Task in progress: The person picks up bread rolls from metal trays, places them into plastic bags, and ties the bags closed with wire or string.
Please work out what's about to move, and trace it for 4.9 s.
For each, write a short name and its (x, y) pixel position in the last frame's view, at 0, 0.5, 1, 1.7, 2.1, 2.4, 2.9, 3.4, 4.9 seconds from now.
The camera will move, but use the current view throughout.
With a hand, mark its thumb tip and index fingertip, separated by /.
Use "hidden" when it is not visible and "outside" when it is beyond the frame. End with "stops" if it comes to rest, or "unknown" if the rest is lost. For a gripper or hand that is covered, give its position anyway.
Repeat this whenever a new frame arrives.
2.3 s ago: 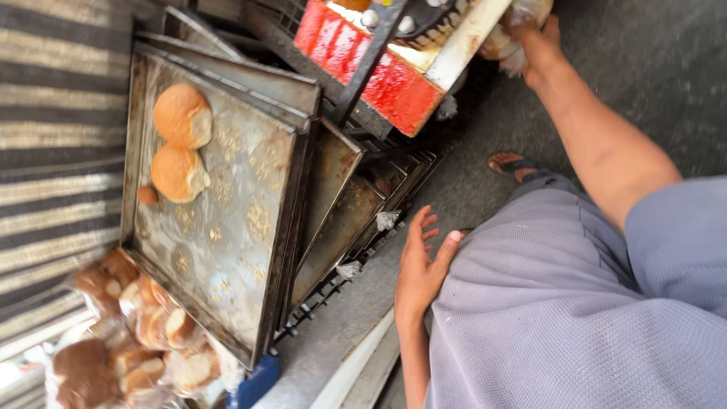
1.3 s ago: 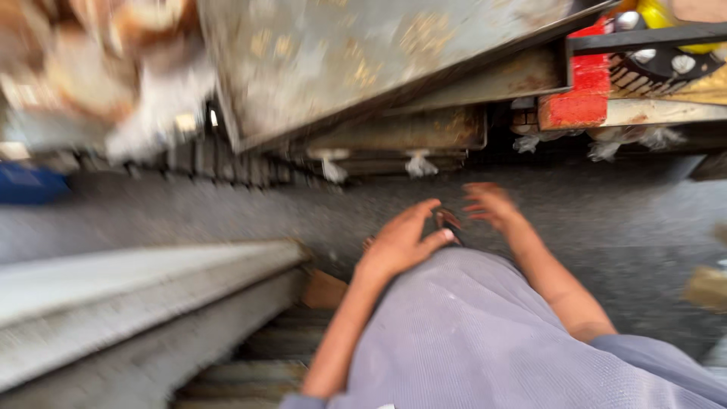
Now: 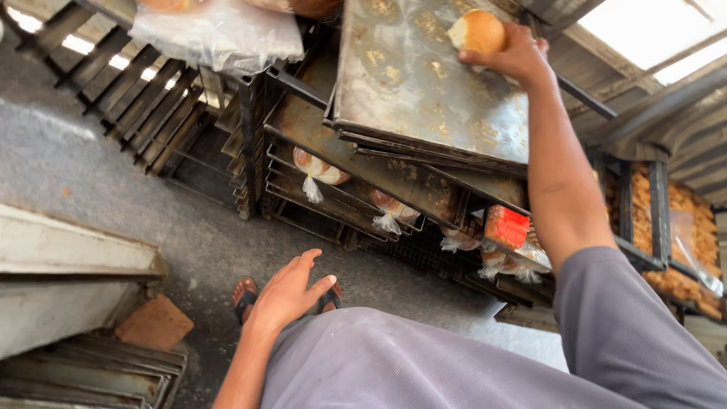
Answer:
pair of joined bread rolls: (482, 34) (493, 24) (517, 22) (509, 100) (362, 239) (360, 250) (357, 255) (358, 245) (350, 269)
left hand: (332, 278)/(314, 248) (317, 272)/(298, 247) (294, 281)/(272, 255) (322, 266)/(302, 228) (329, 265)/(320, 240) (334, 270)/(314, 240) (331, 273)/(310, 244) (322, 273)/(299, 239) (328, 278)/(305, 244)
right hand: (467, 54)/(503, 27) (481, 48)/(487, 37) (505, 31)/(510, 33) (580, 141)/(537, 74) (422, 237)/(361, 202) (395, 241)/(390, 202) (397, 254)/(397, 207) (405, 262)/(402, 201) (389, 270)/(384, 221)

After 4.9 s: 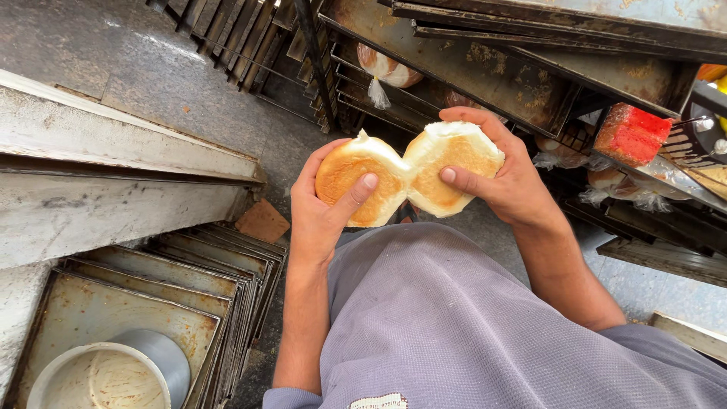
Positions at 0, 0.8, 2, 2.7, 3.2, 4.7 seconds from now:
pair of joined bread rolls: (407, 175) (404, 172) (421, 204) (440, 177) (404, 233) (423, 163)
left hand: (374, 180)/(353, 143) (372, 174)/(350, 139) (397, 228)/(358, 188) (414, 226)/(349, 187) (414, 323)/(341, 211) (396, 164)/(376, 123)
right hand: (444, 175)/(445, 117) (439, 170)/(440, 117) (459, 226)/(477, 169) (467, 183)/(542, 137) (432, 339)/(457, 326) (433, 184)/(440, 116)

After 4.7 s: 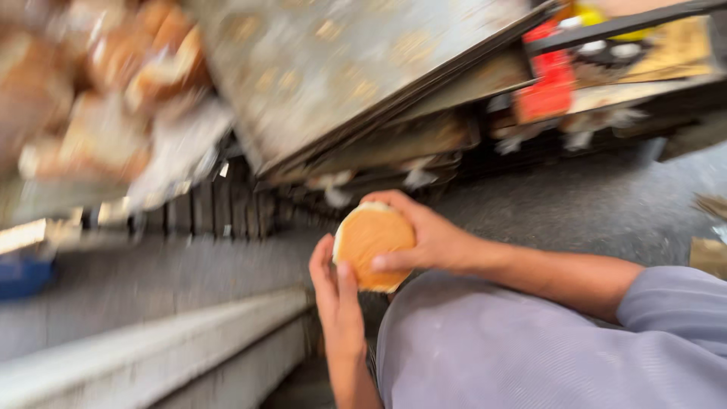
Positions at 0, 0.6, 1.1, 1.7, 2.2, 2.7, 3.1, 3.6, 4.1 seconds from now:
pair of joined bread rolls: (374, 245) (454, 197) (541, 154) (617, 227) outside outside outside outside outside
left hand: (351, 263)/(331, 235) (457, 218)/(421, 175) (514, 177)/(489, 124) (603, 234)/(615, 183) outside outside outside outside outside
right hand: (380, 264)/(364, 204) (477, 208)/(458, 145) (593, 174)/(585, 107) (622, 248)/(653, 187) outside outside outside outside outside

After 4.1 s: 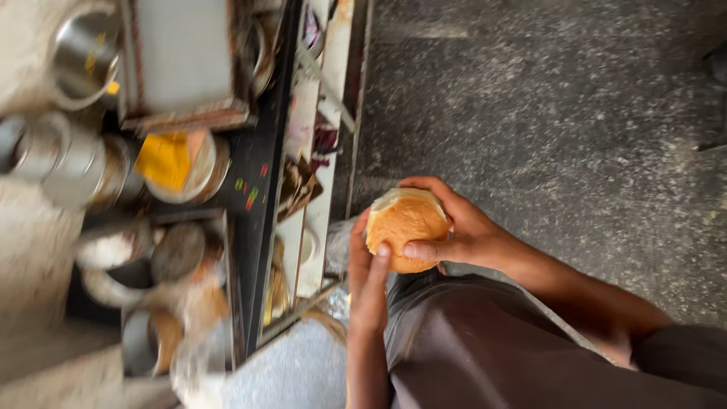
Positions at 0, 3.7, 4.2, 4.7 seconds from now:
pair of joined bread rolls: (407, 229) outside hidden hidden
left hand: (386, 243)/(371, 210) outside unknown

